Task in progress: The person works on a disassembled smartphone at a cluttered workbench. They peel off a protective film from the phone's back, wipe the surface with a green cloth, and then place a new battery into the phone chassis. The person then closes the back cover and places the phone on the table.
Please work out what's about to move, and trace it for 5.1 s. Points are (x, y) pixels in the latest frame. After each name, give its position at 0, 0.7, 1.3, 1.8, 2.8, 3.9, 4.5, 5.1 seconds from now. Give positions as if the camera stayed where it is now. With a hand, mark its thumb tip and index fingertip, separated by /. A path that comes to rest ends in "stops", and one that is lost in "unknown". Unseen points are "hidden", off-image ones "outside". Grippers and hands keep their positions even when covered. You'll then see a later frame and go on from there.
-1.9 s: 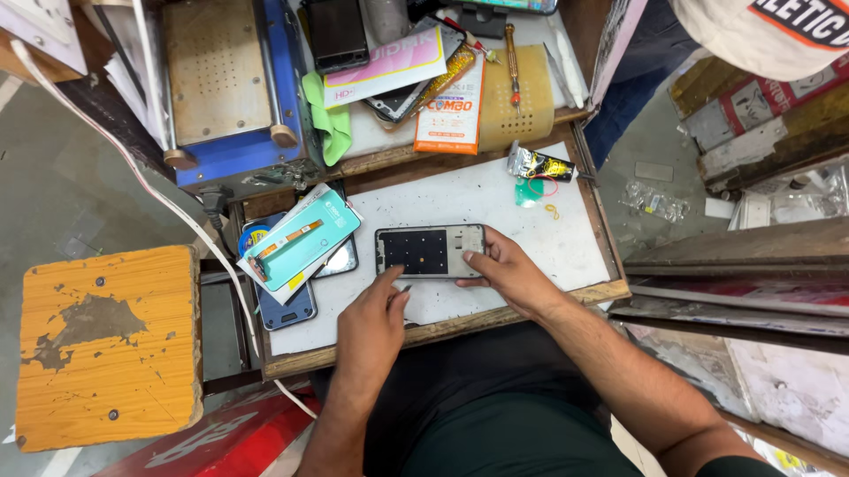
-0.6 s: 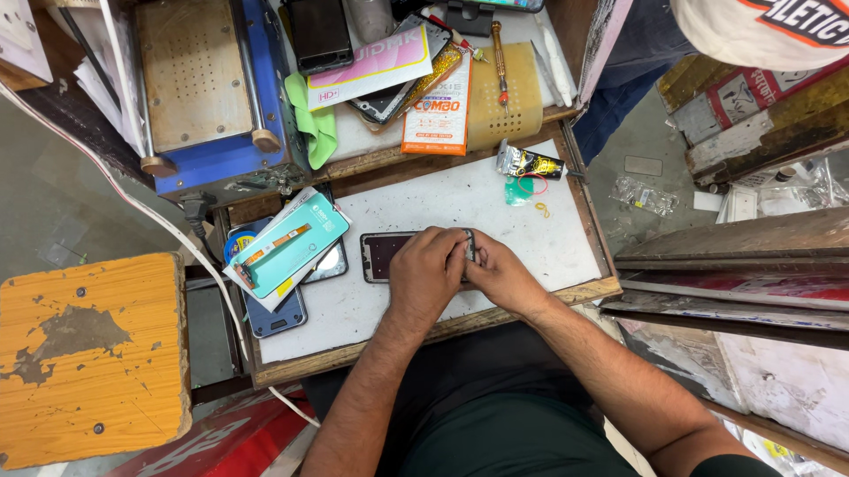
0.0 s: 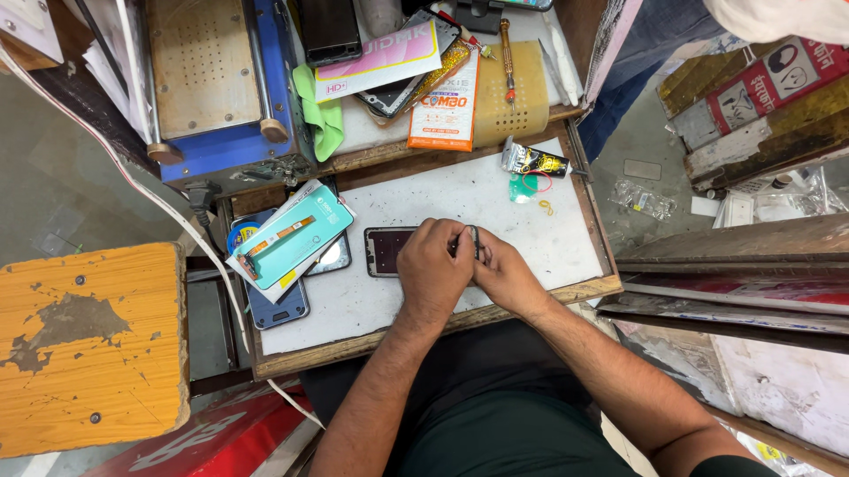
left hand: (467, 232)/(461, 233) (470, 236)/(465, 236) (470, 240)/(467, 239) (428, 248)/(431, 235) (433, 250)/(433, 239) (474, 258)/(470, 252) (473, 264)/(470, 258) (475, 254)/(470, 252)
right hand: (461, 258)/(451, 240) (459, 257)/(454, 248) (458, 257)/(451, 245) (469, 249)/(458, 229) (484, 251)/(485, 239) (475, 305)/(475, 286) (472, 307)/(474, 292) (475, 308)/(477, 294)

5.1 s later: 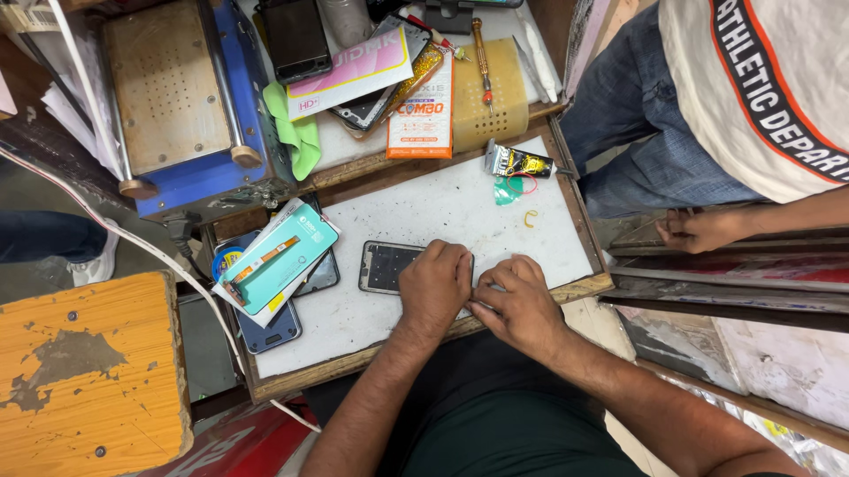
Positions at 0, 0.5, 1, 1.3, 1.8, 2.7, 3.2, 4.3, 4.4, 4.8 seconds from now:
left hand: (468, 256)/(462, 254) (444, 252)/(437, 256) (413, 249)/(406, 249) (411, 248)/(405, 248) (376, 245)/(372, 247) (430, 263)/(424, 262) (442, 278)/(438, 274) (444, 287)/(438, 287) stops
right hand: (472, 310)/(473, 297) (469, 306)/(469, 294) (469, 307)/(465, 293) (469, 306)/(466, 293) (470, 305)/(465, 290) (472, 282)/(468, 261) (434, 249)/(447, 234) (421, 245)/(425, 234) (439, 245)/(440, 237) (413, 242)/(427, 236)

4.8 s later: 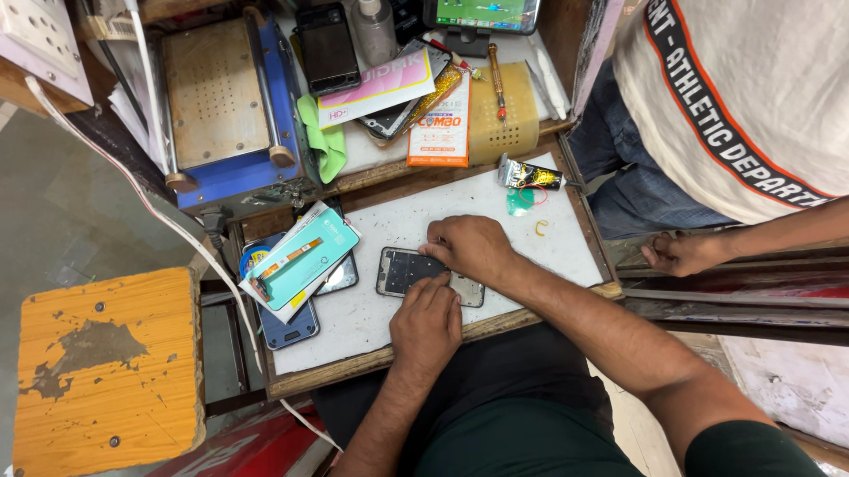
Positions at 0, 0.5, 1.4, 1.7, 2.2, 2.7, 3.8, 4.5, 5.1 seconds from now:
left hand: (456, 297)/(450, 295) (459, 303)/(454, 301) (455, 303)/(451, 301) (457, 302)/(453, 300) (457, 301)/(452, 298) (455, 301)/(450, 299) (436, 280)/(435, 272) (475, 282)/(474, 273) (473, 285)/(472, 276)
right hand: (425, 251)/(438, 247) (449, 272)/(449, 254) (451, 269)/(450, 258) (450, 247)/(451, 238) (438, 260)/(443, 253) (446, 267)/(445, 255) (477, 314)/(487, 252) (475, 326)/(483, 266) (471, 329)/(482, 267)

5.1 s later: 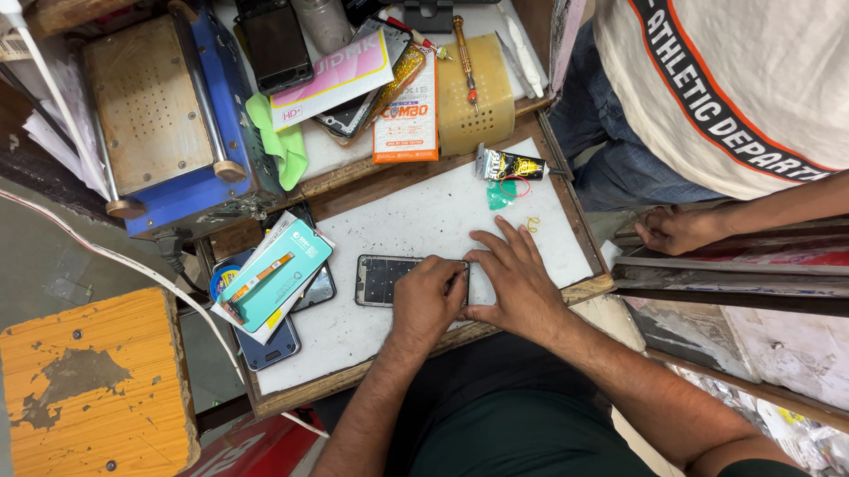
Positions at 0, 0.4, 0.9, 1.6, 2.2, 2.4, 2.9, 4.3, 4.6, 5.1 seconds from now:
left hand: (463, 276)/(461, 267) (461, 270)/(459, 264) (463, 271)/(465, 264) (463, 274)/(465, 268) (462, 265)/(463, 260) (458, 260)/(455, 263) (424, 280)/(421, 274) (415, 267)/(410, 260) (417, 269)/(413, 262) (377, 264)/(375, 265)
right hand: (463, 320)/(470, 256) (466, 320)/(472, 259) (470, 315)/(472, 257) (468, 307)/(469, 253) (465, 310)/(470, 254) (464, 310)/(470, 253) (466, 282)/(468, 253) (427, 316)/(431, 249) stops

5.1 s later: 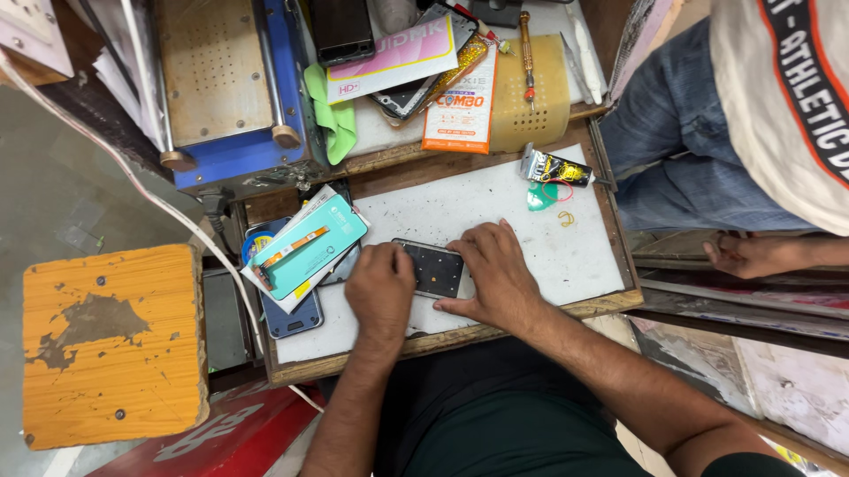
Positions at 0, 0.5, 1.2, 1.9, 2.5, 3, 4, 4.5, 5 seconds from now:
disassembled smartphone chassis: (439, 272) (439, 269) (436, 267) (435, 269) (440, 251) (434, 239) (429, 249) stops
left hand: (399, 251)/(396, 251) (420, 250)/(415, 250) (434, 251)/(429, 249) (440, 253)/(436, 252) (402, 261)/(401, 259) (429, 209)/(425, 200) (438, 210)/(434, 205) (460, 215)/(453, 212) (438, 211)/(434, 207)
right hand: (442, 311)/(454, 246) (445, 307)/(454, 226) (441, 303)/(449, 233) (445, 298)/(449, 239) (452, 279)/(467, 221) (444, 216)/(435, 180) (441, 240)/(429, 195) (442, 242)/(434, 192) (433, 239)/(428, 189)

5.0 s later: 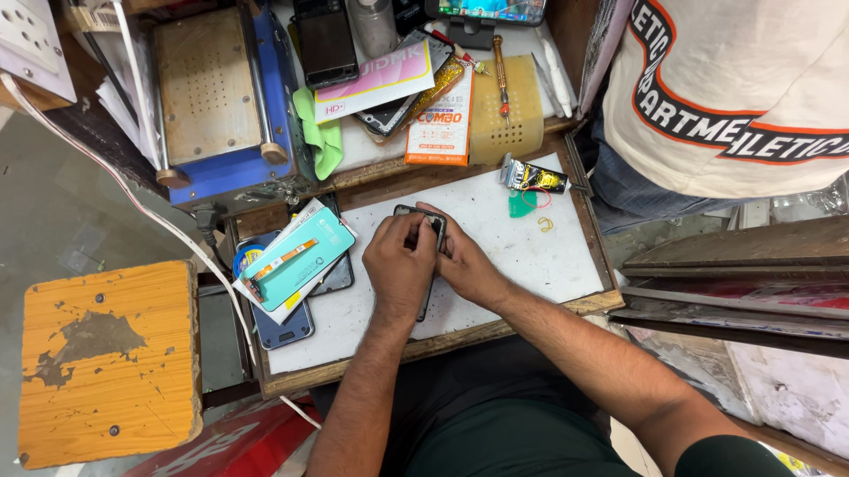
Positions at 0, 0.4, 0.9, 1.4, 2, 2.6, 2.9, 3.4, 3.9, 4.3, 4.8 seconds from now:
disassembled smartphone chassis: (417, 261) (413, 259) (416, 261) (413, 260) (418, 264) (424, 265) (420, 262) (410, 256) (420, 253) (429, 246) (464, 244)
left hand: (426, 223)/(423, 219) (436, 225)/(432, 222) (428, 224)/(423, 220) (437, 229)/(433, 224) (398, 239)/(393, 238) (405, 241)/(399, 241) (401, 239)/(396, 241) (392, 240)/(385, 241) (406, 255)/(391, 260) (441, 265)/(431, 265) (481, 281)/(478, 277)
right hand: (423, 251)/(417, 202) (427, 254)/(422, 204) (423, 254)/(418, 204) (422, 251)/(416, 203) (440, 221)/(442, 212) (440, 223)/(458, 217) (439, 221)/(450, 216) (436, 217)/(432, 205) (450, 218)/(439, 206) (451, 221)/(447, 203) (478, 215)/(468, 208)

